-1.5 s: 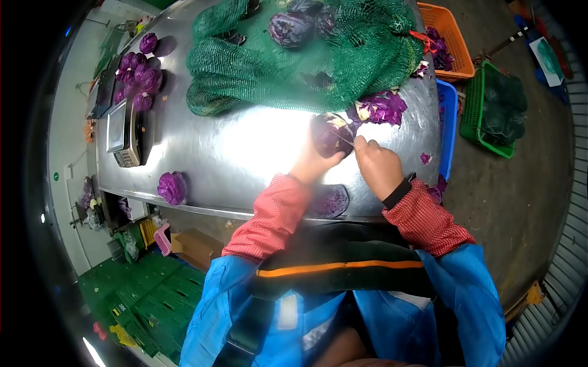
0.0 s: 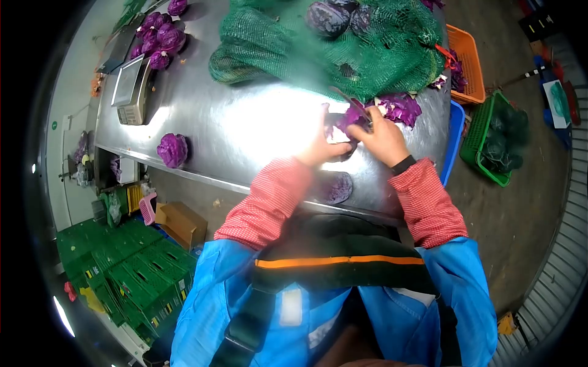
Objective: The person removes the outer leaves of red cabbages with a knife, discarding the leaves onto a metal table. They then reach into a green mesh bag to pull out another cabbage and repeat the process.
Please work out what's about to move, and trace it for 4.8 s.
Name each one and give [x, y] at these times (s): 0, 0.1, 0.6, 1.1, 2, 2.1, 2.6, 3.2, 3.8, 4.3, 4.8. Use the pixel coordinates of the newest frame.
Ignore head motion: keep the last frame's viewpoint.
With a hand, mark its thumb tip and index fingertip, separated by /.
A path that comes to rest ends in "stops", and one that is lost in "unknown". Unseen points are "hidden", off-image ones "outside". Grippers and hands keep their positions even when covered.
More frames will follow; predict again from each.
red cabbage: [338, 136] [340, 135] [327, 140] [330, 146] [338, 144] [338, 146] [343, 141] [336, 140] [346, 136] [340, 138] [338, 137]
curved knife: [354, 104] [363, 92] [342, 116] [346, 126] [388, 105] [371, 125] hidden hidden [384, 107] [359, 99] [357, 100]
left hand: [352, 150]/[331, 105] [345, 152]/[329, 106] [323, 141]/[315, 125] [341, 151]/[324, 121] [350, 147]/[341, 124] [349, 148]/[340, 127] [345, 146]/[343, 119] [352, 151]/[334, 112] [359, 144]/[337, 105] [347, 159]/[336, 111] [346, 162]/[326, 115]
right hand: [358, 123]/[368, 120] [358, 112]/[367, 109] [334, 141]/[348, 131] [353, 144]/[357, 141] [381, 125]/[388, 119] [359, 136]/[369, 122] [364, 136]/[369, 126] [357, 138]/[359, 133] [390, 124]/[390, 125] [358, 129]/[365, 125] [339, 141]/[354, 124]

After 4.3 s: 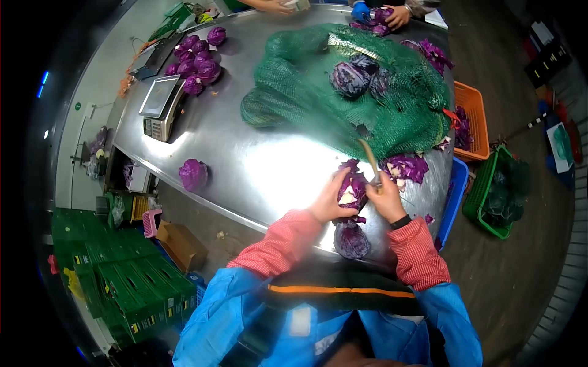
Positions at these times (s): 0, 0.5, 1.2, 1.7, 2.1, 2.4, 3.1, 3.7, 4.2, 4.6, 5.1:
red cabbage: [351, 192] [349, 190] [345, 194] [347, 188] [365, 183] [370, 181] [365, 193] [358, 189] [377, 193] [383, 185] [384, 186]
curved knife: [370, 159] [369, 160] [367, 162] [363, 186] [375, 193] [381, 192] [386, 165] [375, 176] [401, 183] [396, 198] [412, 182]
left hand: [355, 211]/[350, 168] [354, 213]/[340, 170] [345, 215]/[338, 168] [359, 206]/[340, 166] [374, 200]/[361, 158] [376, 200]/[365, 158] [361, 212]/[365, 171] [348, 206]/[348, 172] [374, 209]/[379, 171] [386, 201]/[376, 164] [389, 202]/[376, 166]
right hand: [367, 185]/[373, 182] [350, 195]/[364, 181] [365, 188]/[377, 174] [368, 203]/[373, 200] [381, 206]/[387, 209] [387, 203]/[390, 208] [385, 187]/[390, 176] [372, 193]/[380, 195] [401, 201]/[404, 199] [399, 213]/[403, 217] [411, 188]/[417, 190]

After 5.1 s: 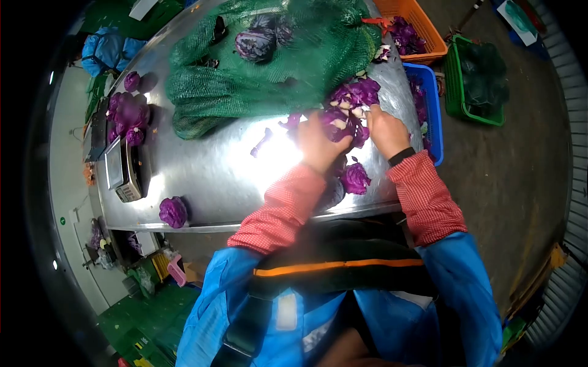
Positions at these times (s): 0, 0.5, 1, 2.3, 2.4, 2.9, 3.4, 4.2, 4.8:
red cabbage: [335, 127] [322, 146] [330, 145] [299, 152] [300, 157] [302, 153] [288, 160] [288, 158] [292, 152]
curved knife: [364, 107] [363, 103] [346, 121] [339, 115] [324, 115] [328, 106] [340, 102] [321, 133] [302, 130]
left hand: [348, 140]/[316, 111] [334, 164]/[311, 126] [340, 163]/[317, 127] [309, 165]/[292, 139] [313, 171]/[294, 142] [316, 165]/[298, 139] [285, 159]/[288, 142] [275, 147]/[278, 137] [299, 173]/[283, 139]
right hand: [365, 115]/[375, 113] [357, 118]/[369, 117] [343, 153]/[359, 122] [329, 138]/[348, 120] [312, 144]/[335, 125] [319, 129]/[332, 115] [342, 133]/[343, 115] [321, 142]/[322, 131] [303, 147]/[307, 134]

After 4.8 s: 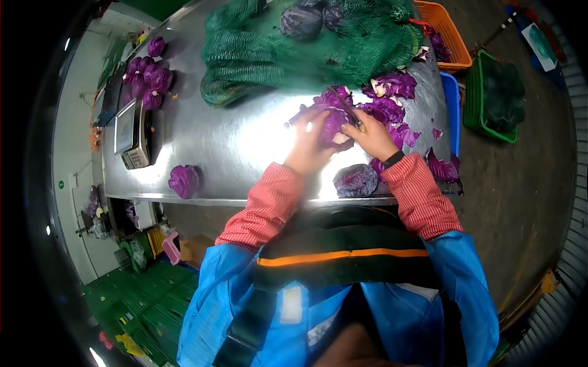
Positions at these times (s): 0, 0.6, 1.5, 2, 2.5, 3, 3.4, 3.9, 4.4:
red cabbage: [334, 128] [345, 114] [342, 113] [330, 134] [324, 133] [329, 129] [328, 128] [314, 127] [315, 128]
curved knife: [346, 107] [365, 118] [360, 84] [354, 99] [356, 98] [351, 111] [357, 116] [368, 107] [354, 113]
left hand: [338, 149]/[329, 112] [358, 127]/[335, 103] [353, 131]/[330, 100] [346, 154]/[325, 117] [339, 155]/[316, 118] unknown
right hand: [346, 124]/[349, 113] [378, 134]/[381, 137] [360, 105]/[372, 93] [345, 118]/[358, 102] [347, 109]/[353, 111] [346, 137]/[350, 127] [339, 133]/[363, 111] [354, 132]/[364, 125] [356, 137]/[360, 130]

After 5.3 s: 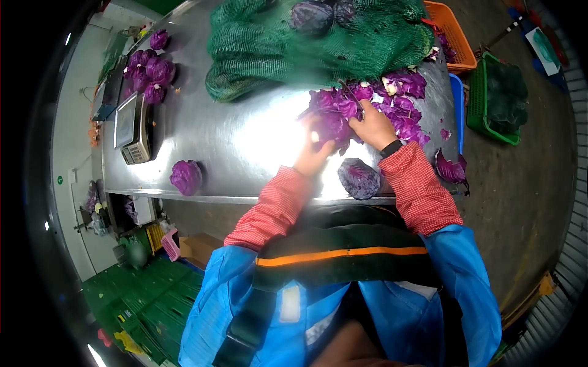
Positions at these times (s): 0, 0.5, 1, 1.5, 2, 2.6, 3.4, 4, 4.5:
red cabbage: [330, 131] [329, 130] [339, 132] [332, 126] [317, 129] [328, 136] [327, 126] [323, 120] [321, 141]
curved knife: [353, 97] [350, 108] [348, 95] [342, 106] [339, 110] [335, 116] [353, 92] [336, 116] [319, 97]
left hand: [335, 143]/[321, 118] [334, 143]/[321, 117] [335, 143]/[327, 111] [334, 129]/[318, 113] [322, 127]/[308, 107] [343, 157]/[318, 122] [347, 138]/[316, 110] [343, 132]/[312, 108] [335, 156]/[311, 123]
right hand: [346, 117]/[361, 108] [355, 132]/[358, 110] [345, 117]/[349, 106] [350, 113]/[356, 112] [368, 108]/[374, 110] [342, 129]/[347, 127] [359, 103]/[367, 108] [354, 124]/[357, 125] [333, 116]/[336, 105]

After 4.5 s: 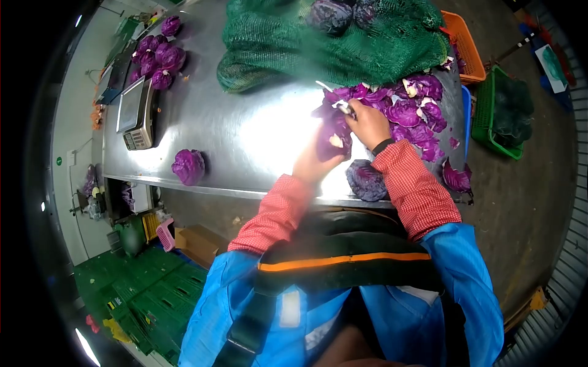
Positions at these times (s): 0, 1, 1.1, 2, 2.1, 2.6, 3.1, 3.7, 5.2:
red cabbage: [334, 139] [338, 126] [327, 124] [301, 138] [292, 136] [301, 139] [310, 143] [288, 145] [227, 5]
curved knife: [334, 95] [346, 121] [356, 122] [382, 78] [391, 72] [340, 137] [315, 109] [353, 95] [500, 72]
pile of purple cabbage leaves: [402, 111] [402, 111] [402, 111] [402, 111] [402, 111] [402, 111] [402, 111] [402, 111] [472, 68]
left hand: [347, 156]/[325, 121] [343, 137]/[327, 108] [342, 134]/[321, 108] [279, 127]/[306, 116] [268, 129]/[301, 114] [280, 125]/[309, 118] [285, 123]/[319, 120] [264, 135]/[293, 124] [409, 30]/[375, 17]
right hand: [347, 115]/[350, 105] [347, 146]/[356, 140] [356, 143]/[364, 138] [373, 111]/[369, 108] [379, 111]/[383, 103] [353, 166]/[346, 144] [323, 148]/[324, 118] [349, 141]/[351, 119] [489, 85]/[491, 80]

